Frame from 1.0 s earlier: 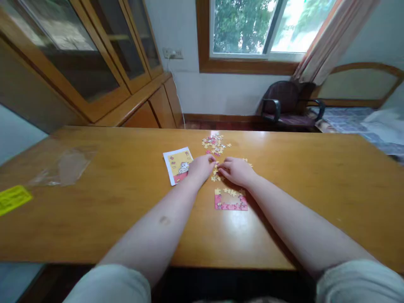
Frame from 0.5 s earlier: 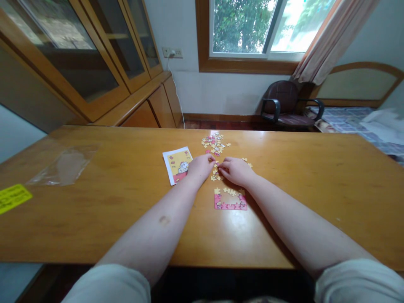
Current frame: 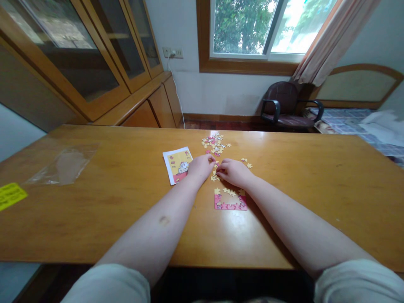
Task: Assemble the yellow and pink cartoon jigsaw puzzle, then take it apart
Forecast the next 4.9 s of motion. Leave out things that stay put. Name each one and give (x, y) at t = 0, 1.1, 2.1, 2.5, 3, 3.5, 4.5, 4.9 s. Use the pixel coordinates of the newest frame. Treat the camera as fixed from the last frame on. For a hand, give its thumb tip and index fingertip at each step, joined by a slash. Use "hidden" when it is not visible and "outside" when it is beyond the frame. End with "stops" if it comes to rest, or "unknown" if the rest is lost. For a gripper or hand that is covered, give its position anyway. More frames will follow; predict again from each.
yellow jigsaw piece: (244, 160) (244, 160) (244, 160) (245, 159) (245, 159) (246, 158) (229, 165) (219, 172)
right hand: (218, 173)/(217, 173) (219, 170)/(218, 170) (218, 181)/(217, 180) (244, 156)/(242, 157) (248, 162)/(239, 160) (248, 154)/(248, 157) (230, 165)/(230, 164) (220, 173)/(218, 173)

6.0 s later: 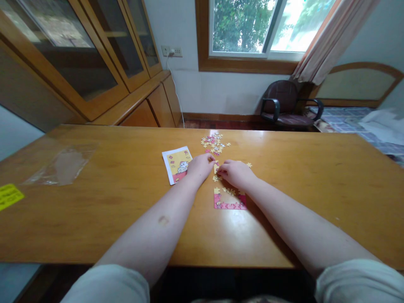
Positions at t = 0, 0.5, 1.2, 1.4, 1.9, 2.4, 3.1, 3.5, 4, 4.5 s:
right hand: (219, 173)/(219, 173) (220, 174)/(218, 174) (217, 179)/(219, 179) (217, 179)/(218, 179) (219, 180)/(217, 177) (220, 180)/(219, 179) (221, 175)/(219, 175) (228, 169)/(225, 170) (226, 175)/(222, 175) (225, 171)/(222, 171)

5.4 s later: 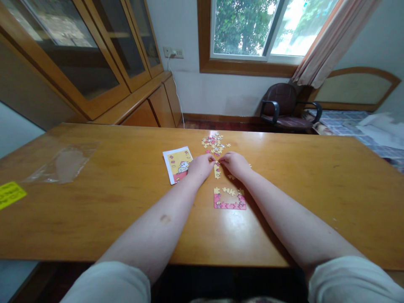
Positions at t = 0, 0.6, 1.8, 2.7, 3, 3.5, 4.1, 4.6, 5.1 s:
yellow jigsaw piece: (231, 177) (231, 177) (231, 177) (229, 176) (226, 174) (234, 160) (231, 161) stops
left hand: (215, 162)/(214, 162) (214, 162)/(214, 162) (216, 163)/(214, 162) (213, 162)/(213, 161) (213, 161)/(214, 161) (225, 167)/(225, 166) (224, 166)/(225, 162) (228, 175)/(229, 165) (229, 177)/(230, 164)
right hand: (221, 161)/(219, 162) (234, 154)/(227, 155) (247, 166)/(244, 165) (232, 178)/(230, 177) (232, 179)/(227, 177) (238, 160)/(235, 159) (234, 161)/(230, 159) (244, 163)/(238, 166) (243, 161)/(237, 164)

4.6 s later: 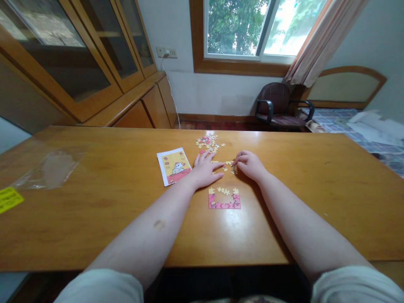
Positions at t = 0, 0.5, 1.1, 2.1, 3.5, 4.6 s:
right hand: (239, 162)/(233, 166) (238, 160)/(233, 163) (234, 162)/(232, 162) (234, 160)/(232, 160) (235, 163)/(229, 164) (225, 169)/(224, 168)

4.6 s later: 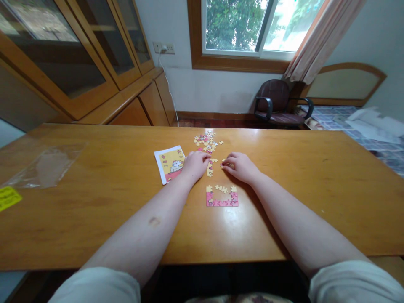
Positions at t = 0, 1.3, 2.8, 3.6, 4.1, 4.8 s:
yellow patterned jigsaw piece: (223, 167) (231, 179) (231, 185) stops
right hand: (223, 167)/(222, 166) (236, 180)/(235, 181) (239, 171)/(233, 170) (236, 172)/(233, 172) (235, 172)/(232, 171) (248, 162)/(245, 161)

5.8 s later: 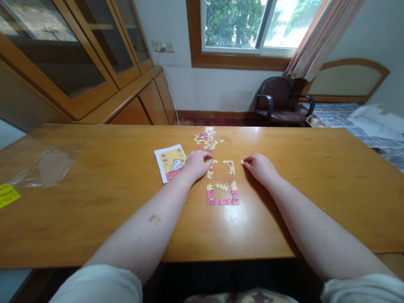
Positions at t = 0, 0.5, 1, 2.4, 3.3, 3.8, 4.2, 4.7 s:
yellow jigsaw piece: (242, 162) (242, 162) (240, 163) (238, 162) (239, 164) (236, 169) (232, 176) (233, 177)
right hand: (243, 163)/(244, 163) (243, 163)/(244, 162) (243, 164)/(243, 163) (242, 165)/(238, 162) (242, 166)/(241, 165) (239, 169)/(235, 171) (234, 175)/(232, 175) (232, 177)/(232, 177)

